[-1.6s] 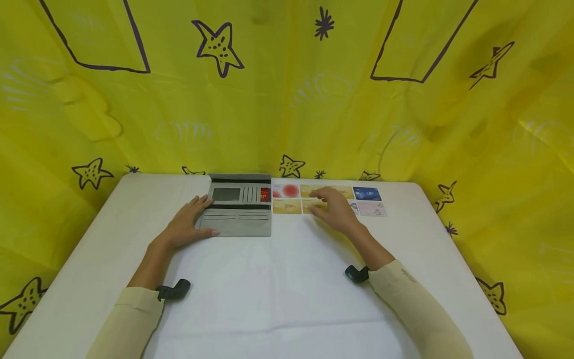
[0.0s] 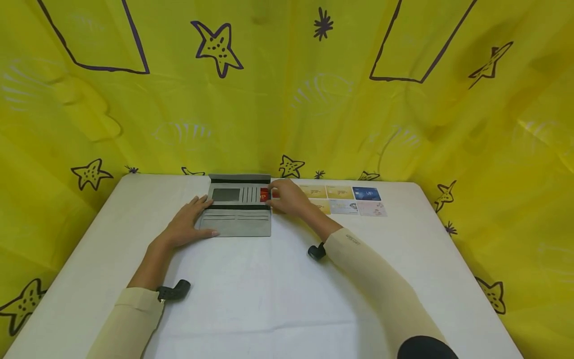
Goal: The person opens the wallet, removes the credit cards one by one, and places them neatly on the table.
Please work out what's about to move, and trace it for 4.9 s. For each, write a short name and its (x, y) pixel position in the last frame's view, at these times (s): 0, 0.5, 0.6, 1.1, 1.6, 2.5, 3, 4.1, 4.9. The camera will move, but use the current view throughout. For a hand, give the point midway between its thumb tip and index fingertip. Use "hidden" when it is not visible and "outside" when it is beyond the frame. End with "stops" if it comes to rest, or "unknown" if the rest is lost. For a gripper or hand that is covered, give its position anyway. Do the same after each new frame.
right hand: (270, 196) (266, 197) (266, 197) (265, 197) (266, 197) (266, 196) (269, 196) (278, 198) (285, 198)

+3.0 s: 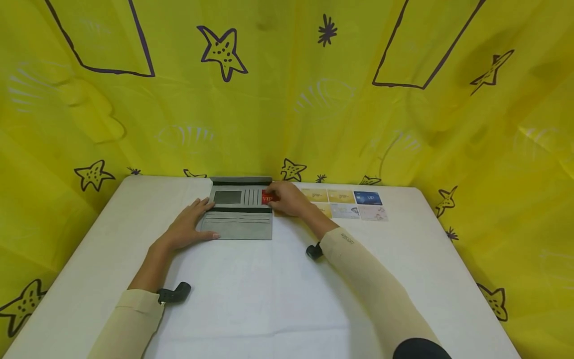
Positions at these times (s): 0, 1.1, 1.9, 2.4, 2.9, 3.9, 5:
red VIP card: (267, 198) (271, 198) (274, 198) (275, 203) (280, 205) (288, 217) (288, 226)
right hand: (271, 199) (279, 201) (287, 201) (286, 207) (291, 209) (299, 221) (299, 229)

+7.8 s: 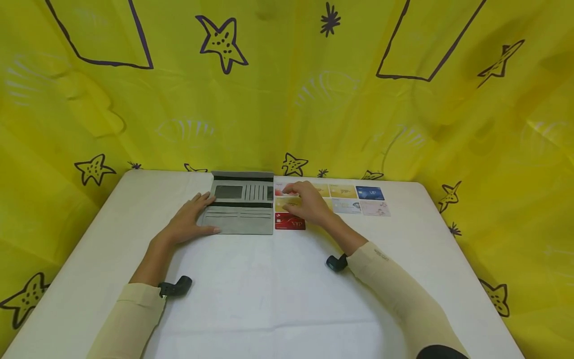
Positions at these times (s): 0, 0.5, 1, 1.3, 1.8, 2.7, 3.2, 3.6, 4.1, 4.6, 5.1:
right hand: (287, 200) (282, 196) (276, 195) (273, 196) (272, 195) (273, 194) (273, 192) (274, 191) (280, 193) (287, 195) (293, 195)

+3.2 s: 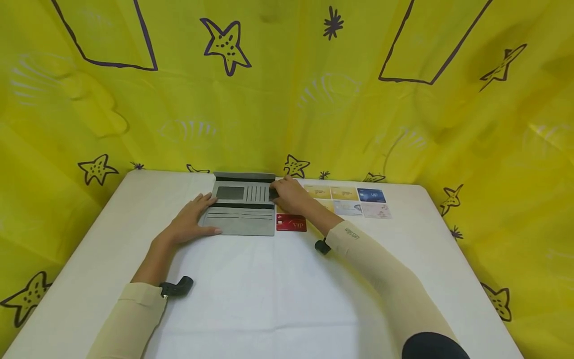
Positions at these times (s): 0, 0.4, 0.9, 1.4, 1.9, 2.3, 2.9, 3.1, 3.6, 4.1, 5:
black VIP card: (273, 193) (274, 194) (277, 192) (279, 193) (282, 193) (284, 197) (291, 200) (293, 202) (302, 205) (313, 212) (322, 222)
right hand: (275, 194) (276, 193) (282, 195) (288, 196) (294, 196) (297, 199) (304, 204) (307, 206) (317, 210) (329, 217) (337, 226)

